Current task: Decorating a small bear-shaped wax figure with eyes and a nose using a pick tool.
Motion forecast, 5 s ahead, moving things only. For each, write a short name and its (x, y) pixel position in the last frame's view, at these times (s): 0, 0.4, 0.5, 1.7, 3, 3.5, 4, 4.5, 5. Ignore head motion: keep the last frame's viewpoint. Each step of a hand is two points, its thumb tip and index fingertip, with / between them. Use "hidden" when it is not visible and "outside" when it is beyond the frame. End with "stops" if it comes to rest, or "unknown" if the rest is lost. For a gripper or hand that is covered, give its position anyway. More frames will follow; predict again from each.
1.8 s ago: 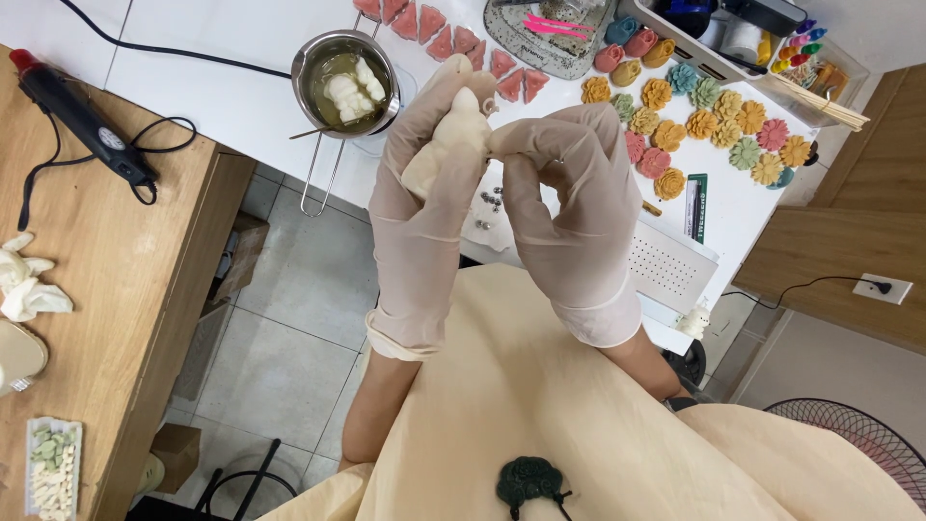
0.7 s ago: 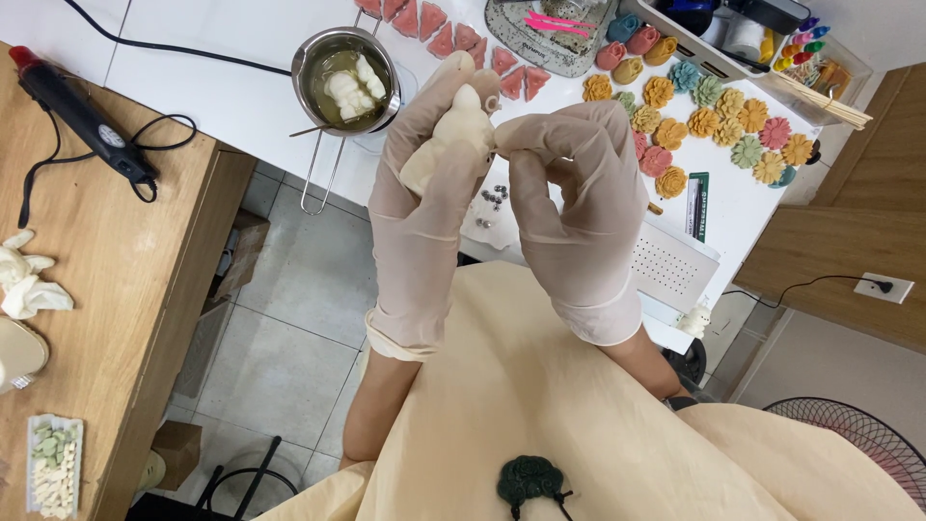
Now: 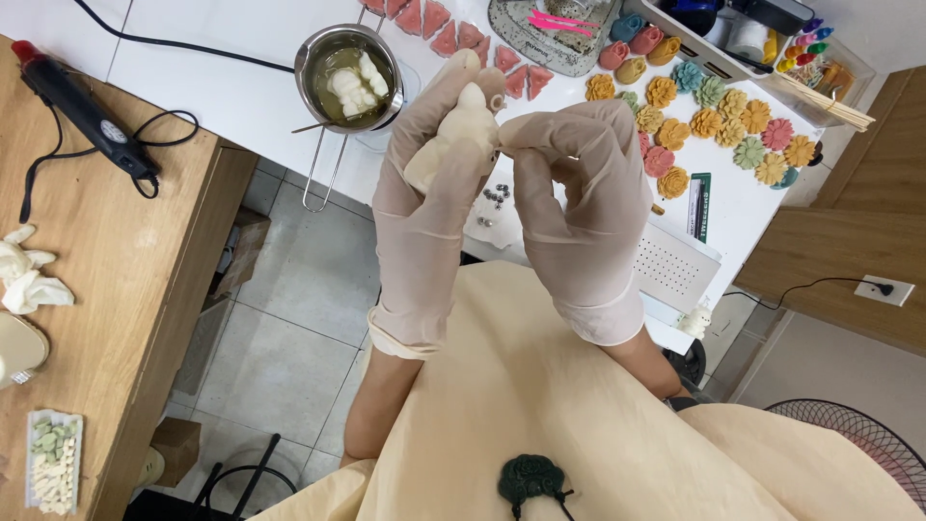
white wax bear figure: (456, 136) (377, 159) (387, 181) (419, 192) (488, 43) (438, 99) (430, 100) (393, 85) (387, 89)
thin wooden pick: (508, 151) (505, 110) (492, 117) (459, 144) (540, 80) (527, 106) (514, 132) (465, 143) (459, 150)
left hand: (468, 133)/(469, 80) (348, 141)/(373, 100) (365, 164)/(387, 141) (411, 179)/(422, 172) (455, 70)/outside (369, 79)/(415, 8) (328, 69)/outside (261, 90)/outside (266, 86)/(375, 3)
right hand: (521, 153)/(521, 147) (521, 112)/(514, 96) (501, 122)/(490, 113) (465, 145)/(460, 141) (537, 89)/(536, 63) (569, 73)/(555, 52) (514, 151)/(517, 121) (469, 146)/(476, 125) (458, 150)/(460, 126)

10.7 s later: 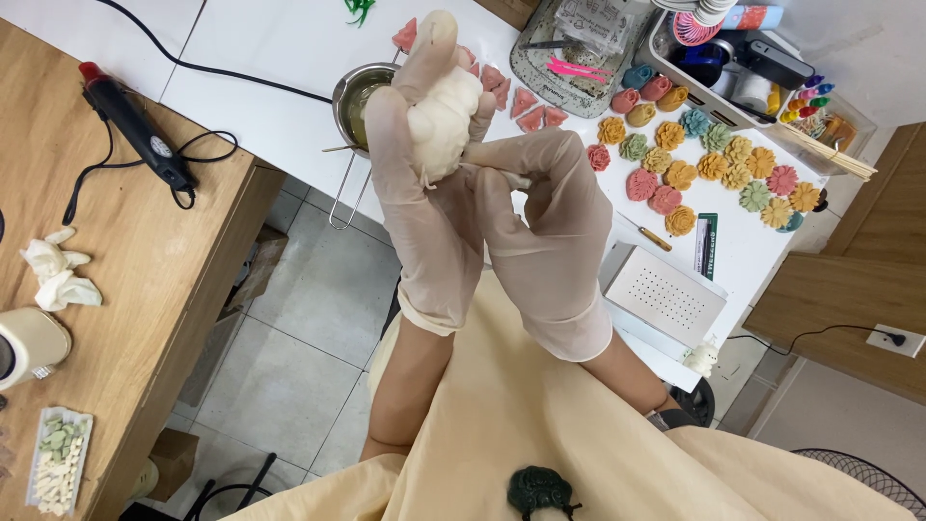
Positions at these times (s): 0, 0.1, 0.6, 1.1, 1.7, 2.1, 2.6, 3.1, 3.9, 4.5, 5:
white wax bear figure: (441, 123) (442, 123) (445, 123) (446, 123) (446, 124) (448, 125) (443, 126) (395, 204) (434, 211) stops
thin wooden pick: (493, 172) (492, 175) (496, 177) (497, 177) (495, 181) (493, 182) (489, 182) (502, 154) (458, 185) (461, 172) (462, 171)
left hand: (368, 114)/(446, 49) (367, 113)/(445, 49) (370, 114)/(444, 50) (370, 112)/(449, 51) (371, 113)/(449, 53) (370, 118)/(449, 54) (366, 117)/(444, 54) (362, 174)/(404, 155) (417, 188)/(436, 191) stops
right hand: (485, 178)/(501, 160) (483, 181)/(498, 164) (484, 180)/(493, 163) (488, 176)/(498, 161) (484, 180)/(493, 172) (485, 182)/(494, 174) (481, 184)/(490, 167) (509, 159)/(502, 154) (462, 187)/(464, 186) (468, 179)/(460, 171) (463, 176)/(459, 173)

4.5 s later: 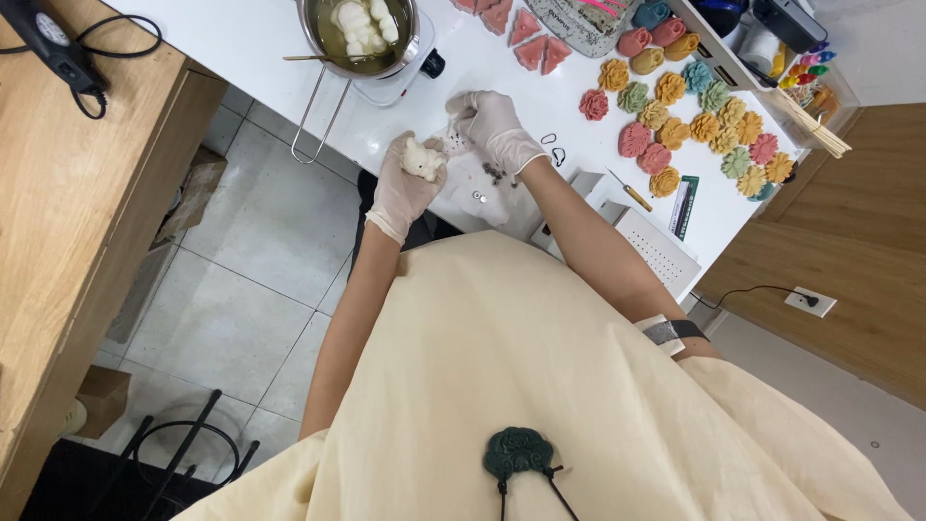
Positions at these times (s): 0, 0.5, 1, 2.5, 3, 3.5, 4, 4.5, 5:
white wax bear figure: (422, 161) (423, 161) (423, 164) (586, 81) (584, 82) (602, 85) (614, 91) stops
thin wooden pick: (454, 116) (456, 114) (496, 110) (627, 150) (624, 152) (632, 150) (641, 163) stops
left hand: (405, 132)/(427, 137) (405, 133)/(426, 139) (403, 136)/(440, 139) (473, 40)/outside (473, 39)/outside (492, 40)/outside (505, 40)/(646, 12) (510, 44)/(637, 6) (512, 60)/(634, 7)
right hand: (462, 124)/(453, 114) (456, 120)/(452, 116) (497, 115)/(492, 111) (609, 148)/(652, 139) (610, 151)/(650, 141) (618, 152)/(655, 147) (624, 165)/(663, 157) stops

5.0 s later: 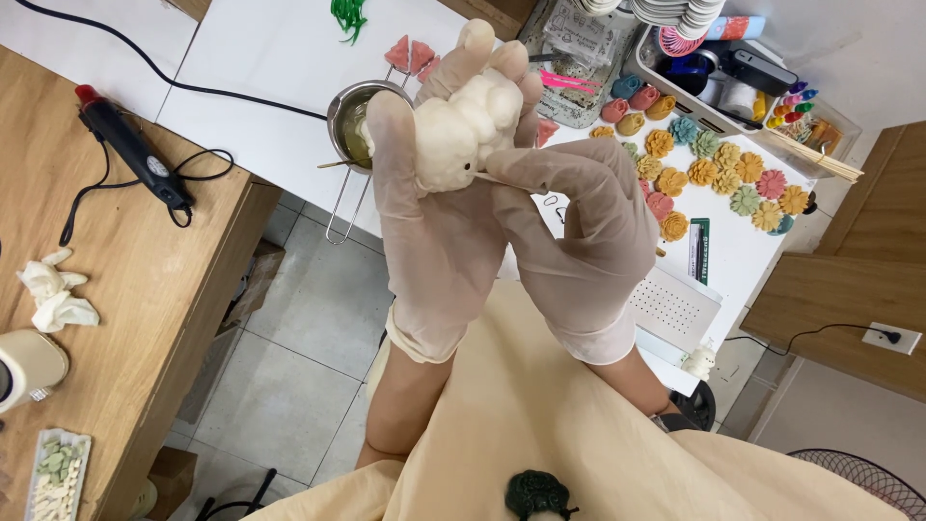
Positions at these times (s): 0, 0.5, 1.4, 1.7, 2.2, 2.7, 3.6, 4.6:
white wax bear figure: (464, 130) (462, 130) (464, 129) (464, 127) (458, 132) (417, 226) (435, 240) (485, 146)
thin wooden pick: (508, 182) (507, 183) (497, 188) (501, 183) (511, 186) (501, 184) (456, 192) (531, 155)
left hand: (369, 121)/(470, 78) (371, 133)/(466, 78) (382, 124)/(466, 65) (382, 120)/(466, 58) (370, 104)/(465, 49) (386, 195)/(422, 194) (418, 213)/(434, 220) (465, 124)/(511, 87)
right hand: (504, 188)/(516, 175) (508, 193)/(523, 181) (501, 202)/(516, 187) (504, 194)/(524, 177) (516, 201)/(532, 179) (499, 190)/(496, 180) (459, 198)/(455, 193) (525, 175)/(533, 140)

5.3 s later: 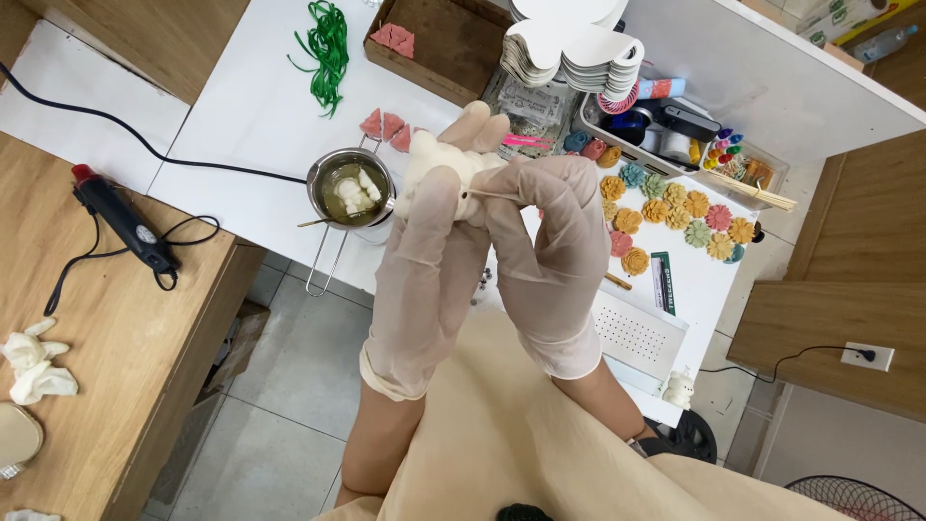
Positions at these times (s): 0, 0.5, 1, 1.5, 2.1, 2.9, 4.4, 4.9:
left hand: (431, 176)/(470, 116) (429, 174)/(465, 116) (429, 171)/(467, 117) (429, 175)/(465, 125) (436, 178)/(460, 126) (438, 182)/(458, 128) (436, 182)/(463, 130) (402, 174)/(472, 139)
right hand: (484, 198)/(495, 184) (484, 202)/(487, 193) (483, 202)/(489, 192) (492, 202)/(494, 189) (494, 199)/(498, 195) (489, 203)/(495, 201) stops

